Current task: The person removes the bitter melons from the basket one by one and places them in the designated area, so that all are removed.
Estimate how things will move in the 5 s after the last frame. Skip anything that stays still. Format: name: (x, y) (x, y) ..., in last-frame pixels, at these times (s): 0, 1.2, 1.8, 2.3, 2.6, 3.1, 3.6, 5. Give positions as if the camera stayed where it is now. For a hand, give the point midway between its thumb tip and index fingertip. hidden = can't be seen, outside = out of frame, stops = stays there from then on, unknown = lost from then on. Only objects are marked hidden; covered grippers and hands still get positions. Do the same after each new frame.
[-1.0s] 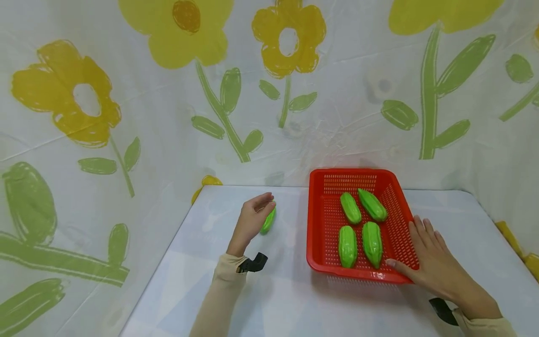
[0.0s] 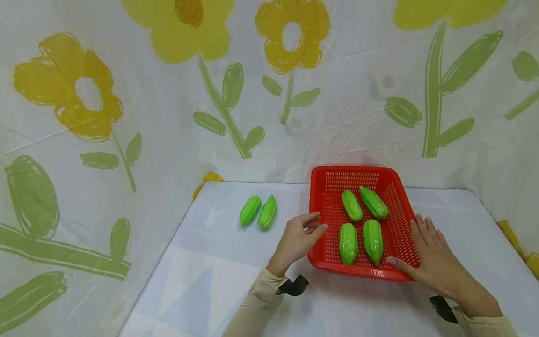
green bitter melon: (349, 243) (349, 243) (349, 243) (350, 243) (350, 244) (353, 241) (354, 239) (346, 229)
left hand: (323, 220) (352, 245) (349, 249) (349, 250) (348, 249) (351, 246) (355, 244) (342, 222)

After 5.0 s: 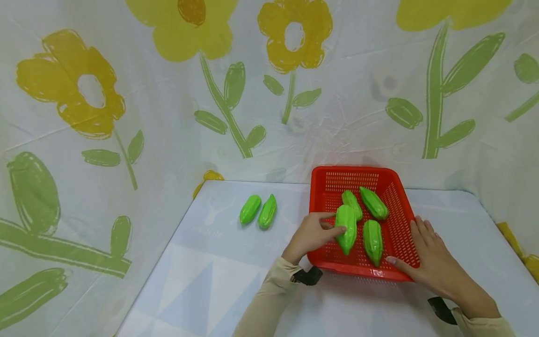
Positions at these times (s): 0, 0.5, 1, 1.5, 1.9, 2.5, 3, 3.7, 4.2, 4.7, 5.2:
green bitter melon: (346, 228) (338, 223) (327, 217) (316, 212) (306, 207) (296, 204) (291, 203) (287, 207) (286, 210) stops
left hand: (343, 222) (333, 217) (321, 212) (309, 208) (300, 203) (290, 200) (284, 200) (281, 204) (281, 206) stops

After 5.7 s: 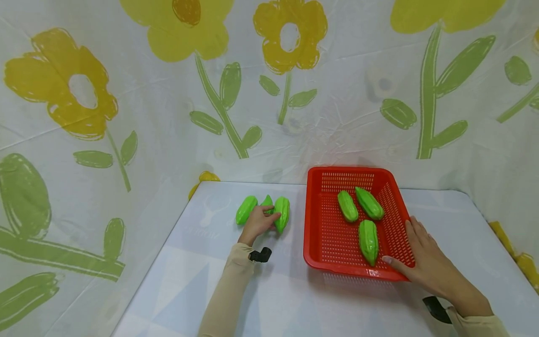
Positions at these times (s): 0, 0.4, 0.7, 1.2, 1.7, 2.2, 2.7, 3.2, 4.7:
left hand: (276, 211) (276, 211) (277, 212) (277, 214) (277, 213) (275, 209) (274, 201) (285, 189) (339, 192)

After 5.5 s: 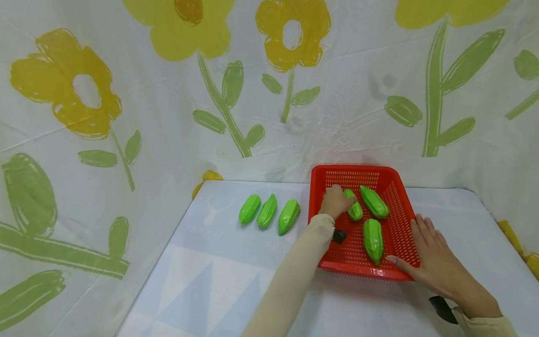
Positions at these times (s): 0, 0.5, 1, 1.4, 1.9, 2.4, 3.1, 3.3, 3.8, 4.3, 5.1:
green bitter melon: (353, 205) (353, 205) (354, 206) (354, 205) (355, 203) (357, 199) (354, 195) (354, 193) (346, 192) (329, 193) (298, 197)
left hand: (350, 201) (353, 207) (354, 209) (353, 210) (353, 207) (356, 201) (350, 193) (348, 191) (340, 190) (322, 192) (290, 199)

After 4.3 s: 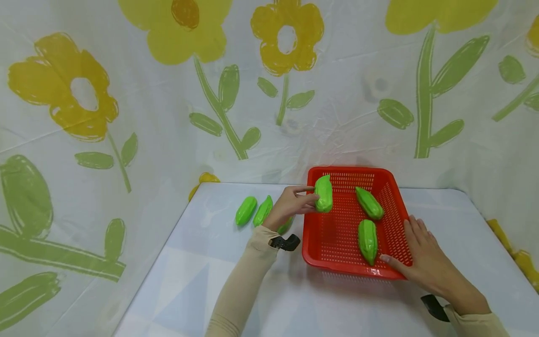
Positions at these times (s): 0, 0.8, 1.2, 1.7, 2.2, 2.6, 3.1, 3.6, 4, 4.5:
green bitter melon: (323, 194) (293, 198) (283, 201) (262, 210) (248, 221) (243, 230) (242, 235) (241, 239) stops
left hand: (317, 193) (286, 199) (274, 202) (253, 210) (238, 224) (232, 233) (232, 237) (231, 241) stops

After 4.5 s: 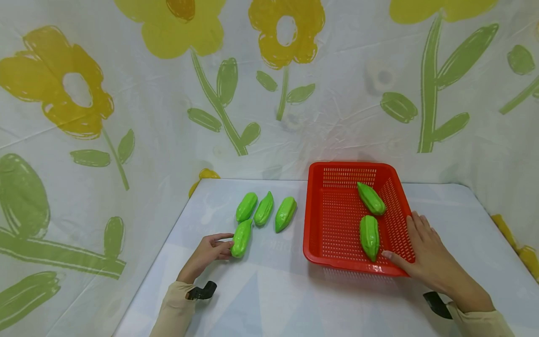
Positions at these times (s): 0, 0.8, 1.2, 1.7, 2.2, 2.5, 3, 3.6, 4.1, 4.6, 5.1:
left hand: (231, 241) (232, 241) (225, 236) (227, 225) (237, 208) (245, 199) (268, 181) (315, 167) (350, 181) (362, 198) (364, 214)

